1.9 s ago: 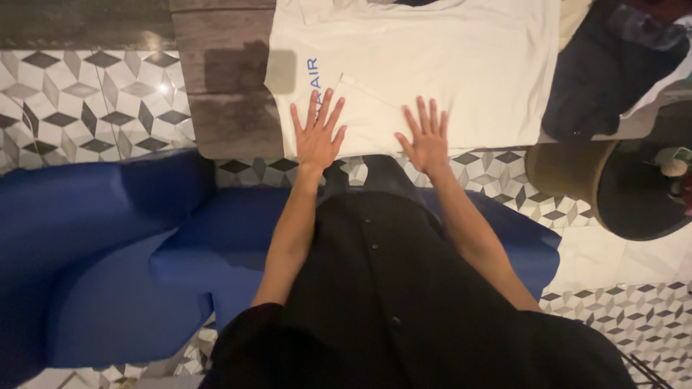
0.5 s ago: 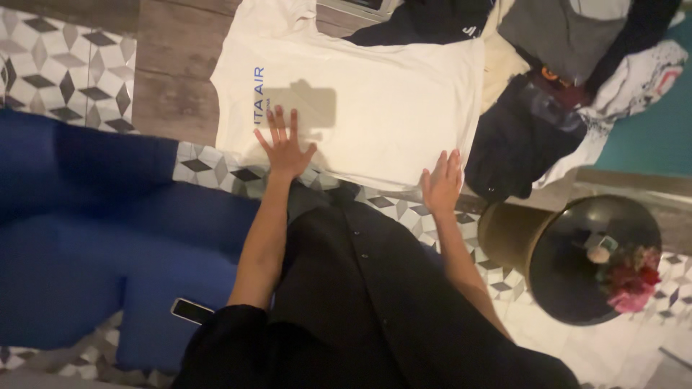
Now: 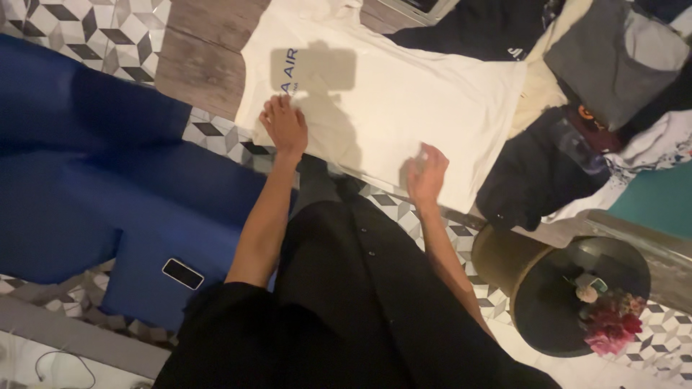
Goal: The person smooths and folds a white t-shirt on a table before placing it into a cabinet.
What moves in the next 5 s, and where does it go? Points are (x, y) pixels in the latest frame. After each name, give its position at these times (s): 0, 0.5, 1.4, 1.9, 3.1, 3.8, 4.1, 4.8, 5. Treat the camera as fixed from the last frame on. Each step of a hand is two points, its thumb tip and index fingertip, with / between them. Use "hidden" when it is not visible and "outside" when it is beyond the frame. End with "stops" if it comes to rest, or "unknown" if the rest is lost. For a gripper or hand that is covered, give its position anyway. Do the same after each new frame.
white t-shirt with blue lettering: (384, 108) (384, 108) (369, 111) (367, 107) (384, 112) (380, 103) (377, 100) (392, 105) (393, 113)
left hand: (298, 111)/(286, 96) (292, 105)/(287, 100) (313, 29)/(304, 33) (309, 22)/(308, 25) (312, 26)/(303, 31) (333, 84)/(332, 47) (332, 81)/(331, 44) (339, 99)/(320, 65) (326, 123)/(312, 93)
right hand: (412, 160)/(424, 144) (339, 126)/(344, 109) (342, 4)/(345, 20) (346, 4)/(350, 16) (367, 43)/(376, 39) (402, 103)/(432, 91) (401, 100)/(430, 87) (416, 133)/(451, 120) (436, 181)/(464, 166)

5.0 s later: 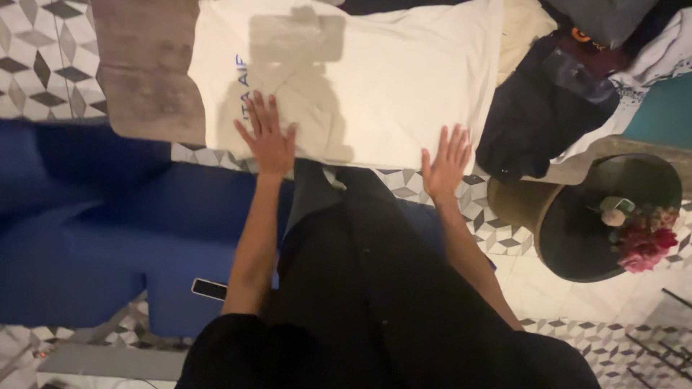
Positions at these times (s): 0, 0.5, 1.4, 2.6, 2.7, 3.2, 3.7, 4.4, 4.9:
white t-shirt with blue lettering: (348, 86) (348, 86) (387, 128) (389, 131) (388, 130) (388, 130) (387, 132) stops
left hand: (293, 122)/(269, 95) (261, 161)/(229, 145) (274, 178)/(261, 163) (291, 188)/(283, 179) (289, 186)/(287, 182) (284, 188)/(285, 181) (277, 204)/(273, 202) (280, 205)/(273, 213) (280, 207)/(274, 208)
right hand: (424, 149)/(449, 127) (452, 192)/(496, 184) (465, 211)/(471, 208) (473, 219)/(477, 217) (474, 219)/(478, 218) (472, 220)/(475, 217) (473, 218)/(474, 217) (474, 217)/(476, 215) (480, 221)/(492, 218)

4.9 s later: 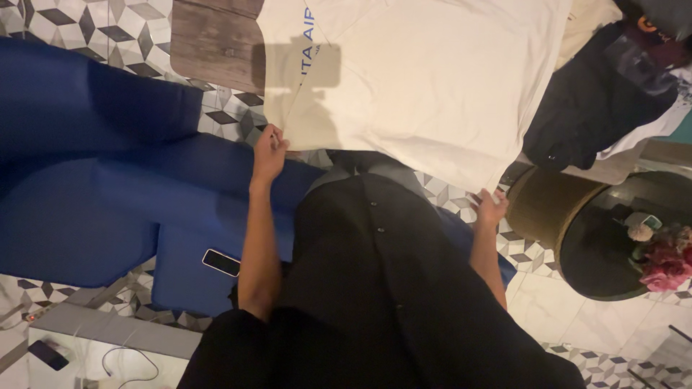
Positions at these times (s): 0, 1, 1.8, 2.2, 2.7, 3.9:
white t-shirt with blue lettering: (409, 73) (401, 67) (397, 47) (399, 27) (401, 7) (397, 5)
left hand: (286, 141)/(280, 140) (280, 140)/(284, 131) (270, 116)/(270, 111) (270, 79)/(272, 74) (271, 23)/(272, 25) (313, 18)/outside
right hand: (483, 186)/(495, 186) (522, 174)/(526, 166) (546, 162)/(545, 161) (575, 128)/(569, 127) (579, 61)/(568, 66) (497, 26)/(530, 15)

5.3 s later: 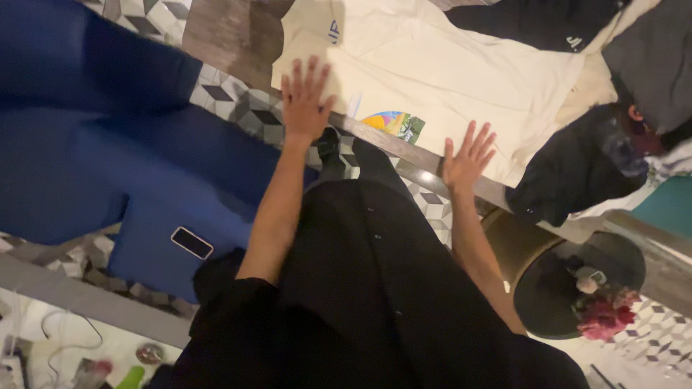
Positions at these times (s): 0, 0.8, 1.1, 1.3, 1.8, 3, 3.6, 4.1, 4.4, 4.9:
white t-shirt with blue lettering: (422, 81) (422, 81) (422, 81) (422, 81) (416, 72) (409, 95) (408, 92) (403, 101) (400, 104) (413, 110)
left hand: (334, 97)/(327, 64) (281, 44)/(254, 11) outside outside outside (316, 35)/(322, 15) (343, 47)/(335, 29) (343, 58)/(326, 44) (336, 58)/(311, 45) (322, 39)/(310, 41)
right hand: (451, 137)/(478, 120) (526, 108)/(565, 88) (530, 68)/(559, 32) (528, 67)/(546, 33) (533, 64)/(545, 43) (541, 115)/(544, 110) (491, 110)/(513, 84) (478, 112)/(501, 86) (447, 107)/(469, 77) (381, 85)/(387, 69)

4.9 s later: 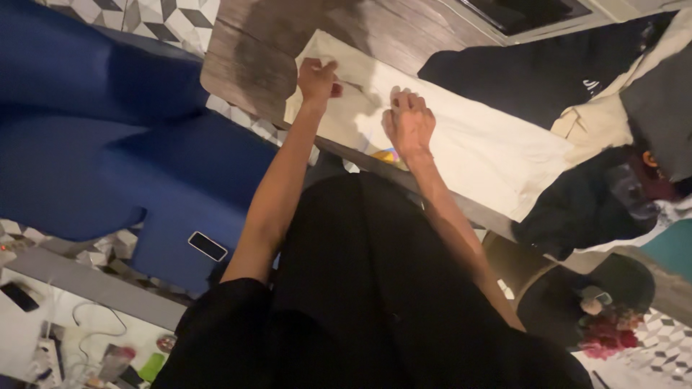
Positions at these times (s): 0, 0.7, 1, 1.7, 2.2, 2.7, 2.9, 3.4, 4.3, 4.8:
white t-shirt with blue lettering: (422, 130) (431, 129) (430, 123) (428, 124) (439, 127) stops
left hand: (333, 62)/(321, 62) (339, 67)/(331, 54) (335, 69)/(321, 48) (364, 91)/(371, 59) (330, 71)/(322, 35) (367, 99)/(379, 67) (372, 101)/(386, 68) (375, 98)/(386, 65) (426, 107)/(438, 73) (523, 173)/(549, 155)
right hand: (389, 114)/(395, 99) (396, 108)/(393, 104) (388, 113)/(401, 90) (379, 103)/(404, 76) (379, 107)/(402, 79) (424, 119)/(450, 102) (459, 129)/(491, 119) (516, 162)/(552, 166) (520, 159)/(557, 158) (535, 176)/(567, 173)

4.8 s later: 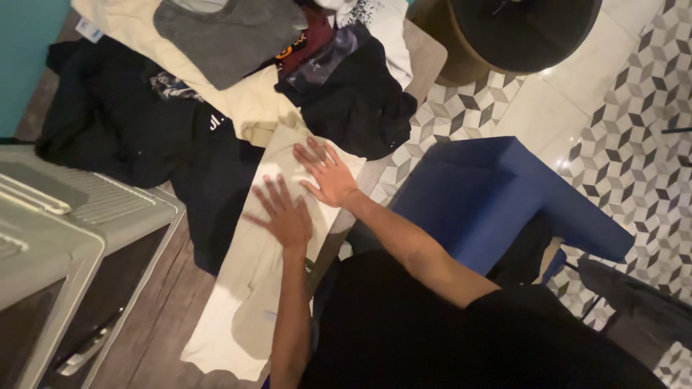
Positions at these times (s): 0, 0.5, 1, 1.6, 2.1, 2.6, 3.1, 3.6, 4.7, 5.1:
white t-shirt with blue lettering: (276, 246) (276, 246) (276, 246) (276, 246) (262, 251) (266, 255) (266, 252) (264, 273) (258, 274) (262, 281)
left hand: (299, 197)/(277, 177) (267, 251)/(242, 240) (246, 321)/(217, 319) (210, 249)/(194, 239) (248, 166)/(244, 156) (256, 164)/(259, 163) (246, 179)/(247, 167) (209, 252)/(216, 240) (272, 259)/(259, 238) (272, 267)/(257, 246)
right hand: (302, 183)/(295, 152) (296, 179)/(289, 149) (289, 191)/(277, 164) (340, 198)/(346, 189) (323, 191)/(337, 181) (328, 192)/(333, 190) (326, 226)/(330, 218) (311, 295)/(308, 292) (275, 255)/(281, 226) (276, 258)/(282, 228)

